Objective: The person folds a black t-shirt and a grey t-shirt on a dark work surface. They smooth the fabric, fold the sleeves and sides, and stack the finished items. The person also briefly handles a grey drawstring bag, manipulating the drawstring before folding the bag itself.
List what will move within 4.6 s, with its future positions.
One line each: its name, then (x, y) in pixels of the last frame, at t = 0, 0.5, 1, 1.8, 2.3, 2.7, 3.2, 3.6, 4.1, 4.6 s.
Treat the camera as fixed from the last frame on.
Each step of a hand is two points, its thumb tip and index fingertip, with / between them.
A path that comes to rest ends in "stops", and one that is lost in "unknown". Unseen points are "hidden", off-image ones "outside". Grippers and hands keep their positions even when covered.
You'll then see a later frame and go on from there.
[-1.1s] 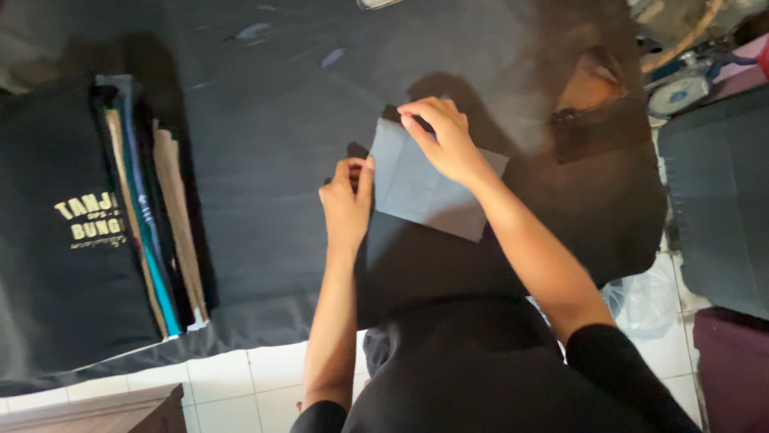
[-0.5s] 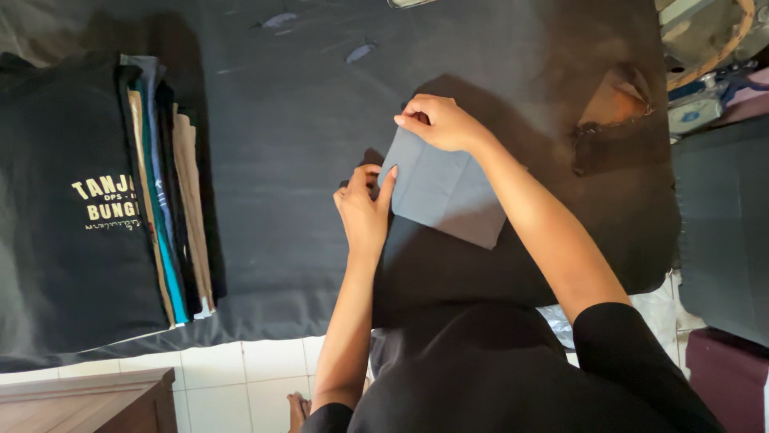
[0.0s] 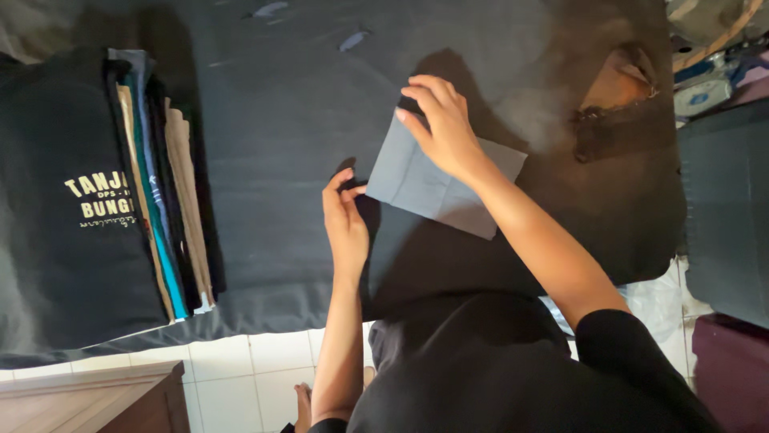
folded grey fabric bag: (445, 173) (447, 176) (451, 177) (421, 168) (421, 168) (420, 160) (258, 253) outside (35, 282) (18, 281)
left hand: (346, 192)/(349, 174) (410, 184)/(406, 151) (396, 154)/(384, 136) (390, 156)/(376, 123) (390, 152)/(358, 127) (388, 174)/(366, 168) (210, 277)/(204, 261) outside outside (32, 262)/outside
right hand: (402, 119)/(406, 97) (416, 185)/(432, 138) (513, 198)/(532, 172) (422, 151)/(424, 112) (454, 149)/(476, 114) (458, 143)/(479, 141) (345, 215)/(340, 190) (130, 277)/(138, 247) (130, 264)/(156, 220) (31, 284)/(32, 230)

